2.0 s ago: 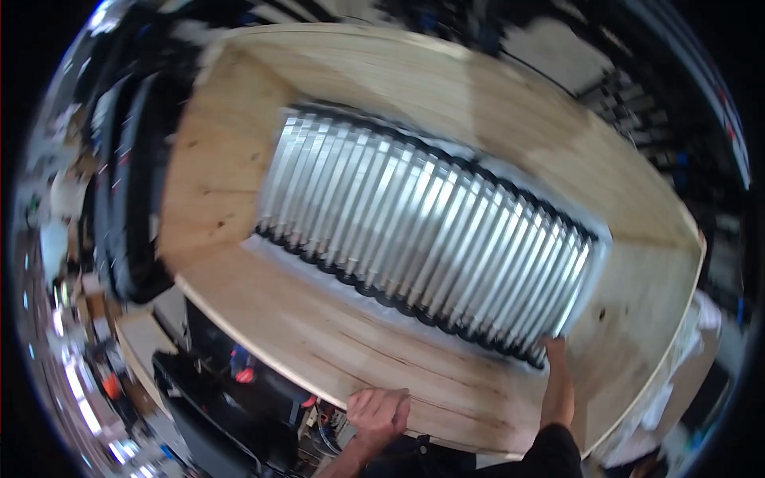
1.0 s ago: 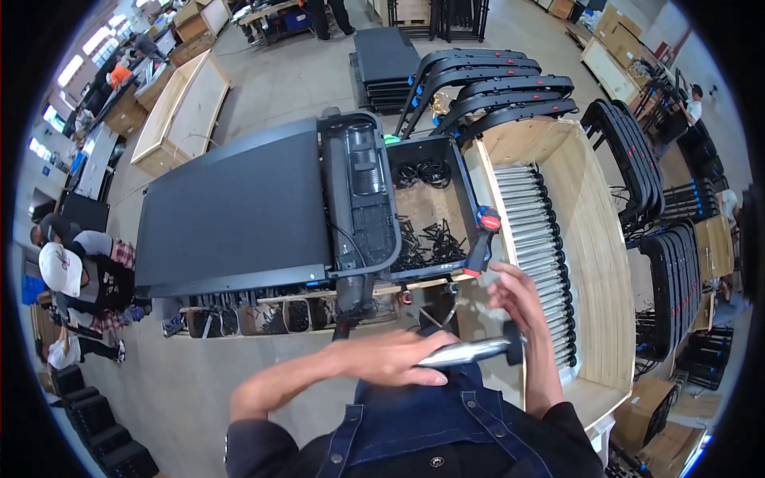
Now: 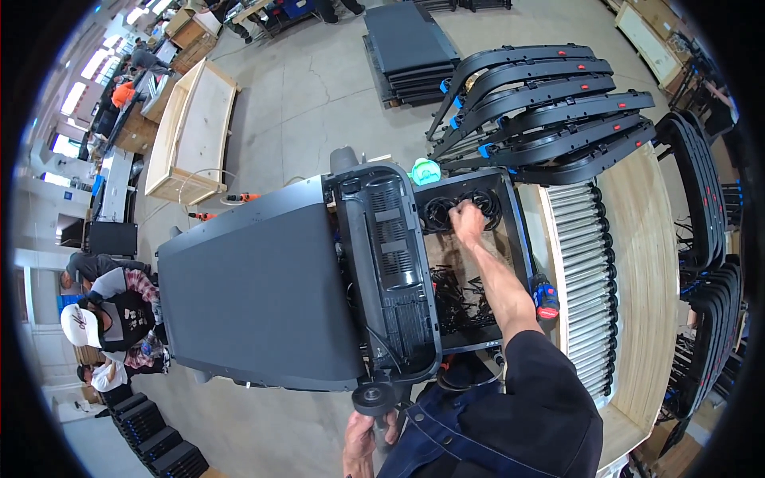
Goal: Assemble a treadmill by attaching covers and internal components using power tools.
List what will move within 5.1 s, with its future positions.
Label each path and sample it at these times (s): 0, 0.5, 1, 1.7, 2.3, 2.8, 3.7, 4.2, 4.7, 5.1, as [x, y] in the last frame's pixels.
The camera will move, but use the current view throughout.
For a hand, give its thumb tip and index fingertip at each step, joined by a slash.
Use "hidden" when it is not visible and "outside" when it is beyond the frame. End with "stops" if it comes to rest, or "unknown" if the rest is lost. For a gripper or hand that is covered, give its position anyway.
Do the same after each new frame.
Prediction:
steel roller with black pulley: [378, 413] [417, 407] [430, 415] [288, 292] [289, 183] hidden hidden hidden hidden hidden
black rubber drive belt loop: [464, 210] [471, 315] [428, 430] [393, 228] hidden hidden hidden hidden hidden hidden
left hand: [364, 414]/[387, 406] [422, 407]/[428, 387] [430, 420]/[420, 386] [369, 243]/[347, 220] [305, 209]/[297, 206] [307, 372]/[306, 370] [376, 382]/[371, 382] [378, 395]/[371, 393] [387, 377]/[367, 374] [384, 370]/[373, 377]
right hand: [455, 208]/[460, 209] [494, 300]/[485, 287] [429, 425]/[421, 413] [377, 244]/[388, 220] [316, 135]/[344, 150] [267, 186]/[292, 182] [304, 171]/[331, 176] [354, 164]/[370, 175] [357, 153]/[373, 161] [471, 297]/[470, 293]

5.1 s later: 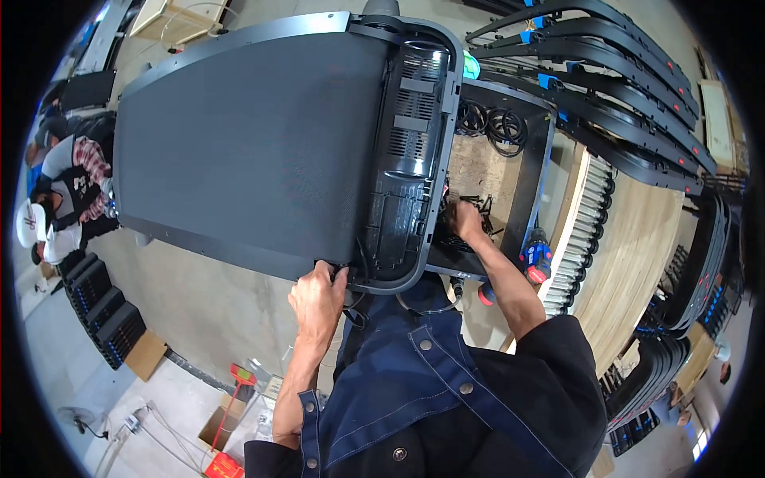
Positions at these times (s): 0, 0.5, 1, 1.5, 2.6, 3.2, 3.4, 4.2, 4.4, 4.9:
blue cordless drill with long bit: [534, 261] [534, 261] [534, 261] [534, 261] [457, 336] [467, 325] [466, 325] [466, 308] [460, 306] [521, 321]
long black bolt: hidden hidden [373, 265] [355, 268] hidden hidden hidden hidden hidden hidden
left hand: [343, 272]/[329, 277] [325, 280]/[321, 271] [343, 265]/[343, 262] [335, 260]/[345, 258] [334, 271]/[336, 261] [331, 271]/[336, 260] [328, 274]/[338, 261] [244, 222]/[229, 199] [229, 229]/[217, 211] unknown
right hand: [454, 213]/[453, 208] [460, 214]/[461, 206] [385, 282]/[390, 279] [372, 283]/[373, 277] [435, 342]/[447, 323] [444, 336]/[450, 322] [444, 337]/[451, 322] [446, 324]/[448, 299] [445, 325]/[451, 297] [493, 319]/[511, 300]

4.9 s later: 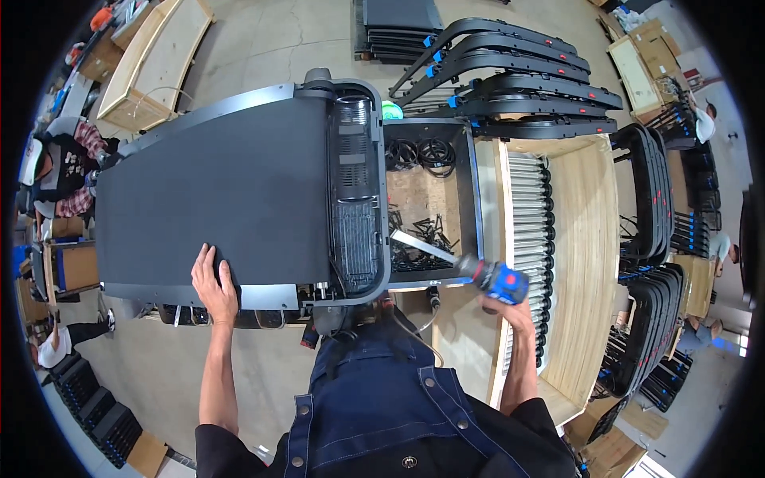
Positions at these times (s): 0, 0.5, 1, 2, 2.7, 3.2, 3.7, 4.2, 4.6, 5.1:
black treadmill deck: [245, 197] [245, 197] [245, 197] [245, 197] [245, 197] [177, 221] [82, 247] [196, 131] [258, 186] [251, 188]
blue cordless drill with long bit: [500, 283] [492, 240] stops
right hand: [476, 297]/[487, 278] [488, 250]/[503, 240] [293, 330]/[298, 318] [229, 273]/[231, 272] [229, 272]/[229, 271] [232, 277]/[229, 275] [124, 352]/[122, 283] [268, 210]/[254, 197] [298, 288]/[288, 274] [293, 289]/[287, 282]

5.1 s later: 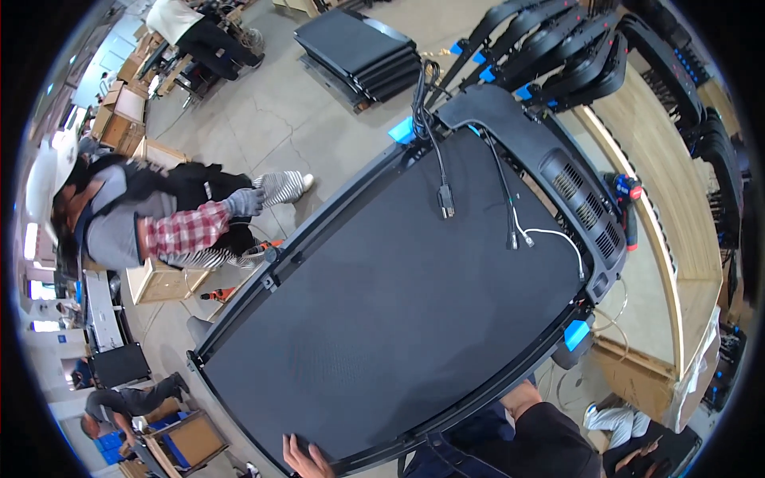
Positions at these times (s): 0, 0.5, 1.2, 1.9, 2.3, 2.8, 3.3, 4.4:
black treadmill deck: [412, 293] [386, 308] stops
blue cordless drill with short bit: [523, 360] [523, 360] [519, 359] [546, 362] [544, 382] [556, 361] [560, 374] [599, 326]
black L-shaped bracket: hidden hidden [455, 353] [455, 353] [455, 353] [455, 353] [455, 353] [522, 341]
small black screw: hidden hidden hidden hidden hidden [508, 414] [507, 420] [570, 338]
left hand: [311, 443]/[291, 434] [320, 451]/[308, 446] [347, 466]/[337, 463] [481, 383]/[480, 381] [479, 389]/[476, 388] [486, 422]/[495, 414] [492, 421]/[499, 414] [515, 350]/[506, 354]
right hand: [496, 357]/[484, 354] [467, 349]/[462, 344] [512, 410]/[511, 383] [561, 389]/[548, 359] [560, 404]/[547, 391] [566, 415]/[560, 399] [569, 411]/[561, 395] [608, 371]/[605, 345]

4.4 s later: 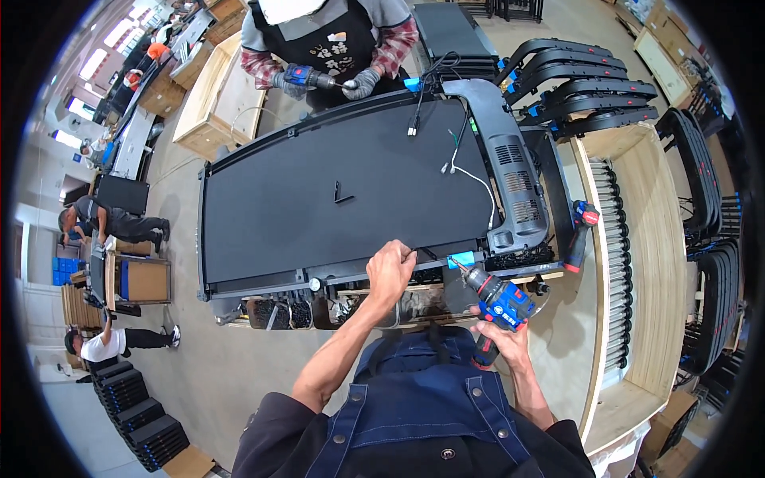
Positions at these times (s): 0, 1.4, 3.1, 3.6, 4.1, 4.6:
blue cordless drill with short bit: [502, 305] [496, 254] [516, 306] [500, 330] [474, 318] [484, 313]
left hand: [414, 255]/[405, 256] [434, 242]/[430, 239] [393, 320]/[393, 315] [392, 317]/[389, 315] [391, 311]/[399, 306] [403, 311]/[412, 308]
right hand: [481, 323]/[488, 297] [489, 271]/[492, 258] [490, 327]/[492, 307] [481, 353]/[487, 338] [454, 346]/[453, 329] [463, 345]/[457, 324]

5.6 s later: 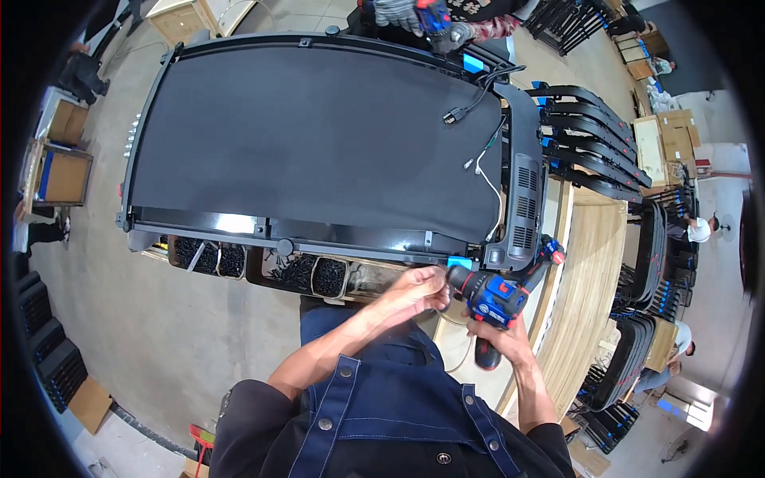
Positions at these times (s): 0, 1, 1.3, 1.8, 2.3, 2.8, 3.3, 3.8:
black treadmill deck: [329, 146] [329, 146] [329, 146] [329, 146] [329, 146] [329, 146] [311, 145] [175, 228]
blue cordless drill with short bit: [491, 299] [484, 268] [483, 266] [477, 265] [389, 311] [382, 282] hidden hidden
left hand: [437, 276]/[448, 279] [442, 263]/[451, 276] [500, 267]/[494, 245] [468, 274]/[463, 240] [295, 258]/[281, 245] [267, 254]/[263, 229] [244, 244]/[247, 230] [104, 399]/[46, 345]
right hand: [471, 326]/[472, 303] [486, 294]/[485, 275] [482, 289]/[480, 271] [483, 287]/[479, 266] [378, 324]/[394, 312] [365, 300]/[385, 288] [378, 222]/[365, 209] [323, 140]/[295, 125]

